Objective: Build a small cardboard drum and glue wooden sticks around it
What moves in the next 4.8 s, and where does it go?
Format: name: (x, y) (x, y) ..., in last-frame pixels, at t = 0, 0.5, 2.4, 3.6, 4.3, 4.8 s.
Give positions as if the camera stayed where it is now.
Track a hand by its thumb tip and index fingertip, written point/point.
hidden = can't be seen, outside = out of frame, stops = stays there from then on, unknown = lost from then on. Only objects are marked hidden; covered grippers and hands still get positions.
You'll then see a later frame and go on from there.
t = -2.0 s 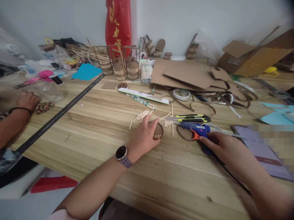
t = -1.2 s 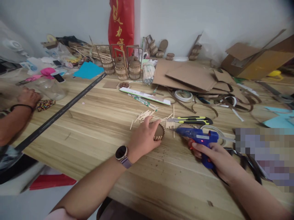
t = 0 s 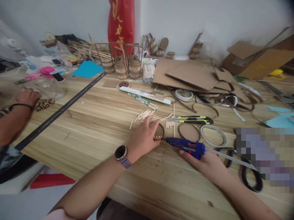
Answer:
blue hot glue gun: (189, 147) (189, 147) (204, 134) (202, 137) stops
short wooden stick: hidden hidden hidden (162, 110) (163, 136) (163, 136)
right hand: (181, 150)/(178, 150) (181, 150)/(177, 149) (209, 134)/(211, 140) (165, 113)/(163, 114) (166, 138)/(164, 140) (164, 137)/(164, 141)

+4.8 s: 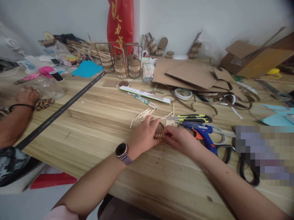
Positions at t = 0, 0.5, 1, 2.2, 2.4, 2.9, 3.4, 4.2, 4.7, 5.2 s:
blue hot glue gun: (201, 131) (201, 131) (201, 131) (207, 127) (201, 133) (192, 141) (189, 142) (189, 142) (194, 136) (196, 136)
right hand: (164, 136)/(164, 139) (164, 136)/(164, 139) (187, 131)/(185, 133) (195, 133)/(203, 143) (188, 140)/(193, 148) (182, 146)/(182, 148) (180, 147)/(178, 147) (180, 146)/(177, 146) (184, 138)/(188, 147) unknown

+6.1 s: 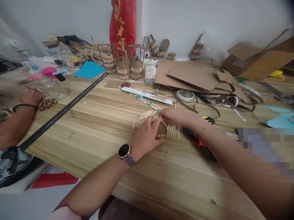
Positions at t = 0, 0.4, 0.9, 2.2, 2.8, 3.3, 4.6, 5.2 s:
blue hot glue gun: (204, 141) (204, 141) (204, 141) (204, 141) (204, 141) (204, 141) (204, 141) (205, 136)
short wooden stick: (159, 114) (166, 121) (164, 137) (164, 137) (164, 137) (163, 137) hidden hidden
right hand: (166, 118)/(164, 121) (173, 127)/(169, 129) (168, 136)/(164, 139) (166, 135)/(164, 139) (166, 136)/(164, 139) (166, 136)/(165, 139) (188, 131)/(186, 133) (200, 143)/(211, 152)

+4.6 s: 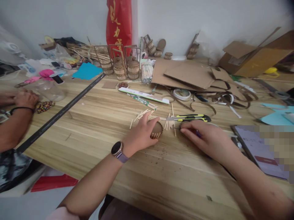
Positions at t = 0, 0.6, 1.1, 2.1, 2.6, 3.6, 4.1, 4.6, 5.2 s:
blue hot glue gun: (198, 133) (199, 133) (209, 132) (186, 144) (185, 144) (185, 143) (198, 131) stops
right hand: (184, 129)/(182, 131) (196, 140)/(207, 149) (199, 140)/(202, 146) (179, 148)/(175, 148) (179, 148)/(176, 148) (179, 147)/(176, 147) (189, 134)/(191, 143) (208, 137)/(201, 145) (164, 114)/(159, 115)

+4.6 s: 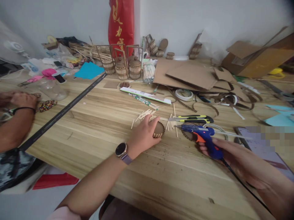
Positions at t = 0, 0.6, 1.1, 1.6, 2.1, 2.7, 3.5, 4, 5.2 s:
short wooden stick: hidden hidden (150, 112) (164, 121) (164, 138) (163, 138) (163, 138) hidden hidden
right hand: (211, 138)/(204, 147) (166, 115)/(160, 115) (152, 111)/(151, 114) (169, 123)/(168, 125) (167, 139)/(164, 140) (165, 139)/(163, 142) (166, 139)/(163, 141) (186, 134)/(186, 138) (195, 144)/(193, 148)

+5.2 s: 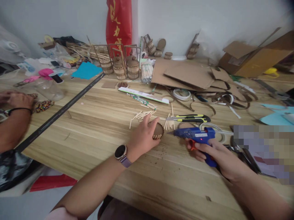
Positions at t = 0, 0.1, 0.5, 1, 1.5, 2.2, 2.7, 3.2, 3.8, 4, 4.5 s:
blue hot glue gun: (199, 136) (196, 138) (190, 142) (187, 143) (187, 143) (186, 143) (186, 143) (187, 143) (187, 143) (187, 143) (207, 130)
right hand: (192, 143)/(190, 147) (188, 144)/(186, 149) (180, 146)/(192, 157) (180, 148)/(189, 158) (180, 147)/(185, 157) (179, 148)/(178, 151) (179, 148)/(177, 150) (179, 147)/(177, 149) (179, 147)/(176, 145) (179, 147)/(177, 147) (196, 132)/(198, 139)

